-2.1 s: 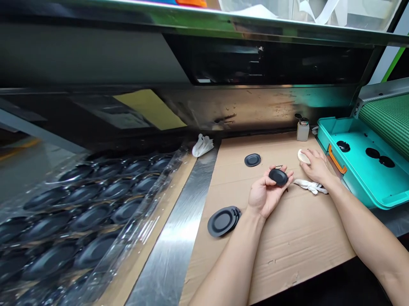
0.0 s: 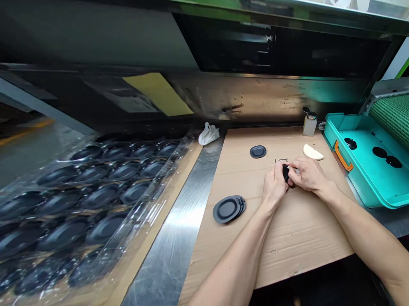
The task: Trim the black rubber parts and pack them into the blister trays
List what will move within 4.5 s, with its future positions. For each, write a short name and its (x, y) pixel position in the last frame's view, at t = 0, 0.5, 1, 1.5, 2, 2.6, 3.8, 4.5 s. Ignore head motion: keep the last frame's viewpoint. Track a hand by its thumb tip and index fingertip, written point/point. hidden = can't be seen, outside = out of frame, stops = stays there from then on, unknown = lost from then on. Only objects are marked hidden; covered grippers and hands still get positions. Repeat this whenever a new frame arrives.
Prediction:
black oval rubber part: (285, 173) (287, 175) (288, 176) (275, 170) (275, 170) (271, 170) (271, 170) (275, 169)
cream half-round sponge pad: (313, 152) (313, 152) (313, 152) (313, 152) (308, 158) (278, 169) (282, 175) (283, 183)
small white cloth rag: (293, 171) (303, 180) (313, 191) (315, 184) (315, 184) (315, 184) hidden hidden
left hand: (280, 160)/(292, 165) (282, 162)/(294, 169) (284, 162)/(294, 169) (264, 163)/(283, 162) (265, 162)/(278, 159) (266, 158)/(267, 150) (260, 155)/(274, 154) (269, 157)/(282, 158)
right hand: (291, 170)/(292, 175) (294, 173)/(293, 180) (295, 173)/(294, 181) (301, 162)/(308, 172) (307, 157)/(306, 151) (277, 177)/(276, 177) (282, 172)/(278, 168) (282, 178)/(275, 176)

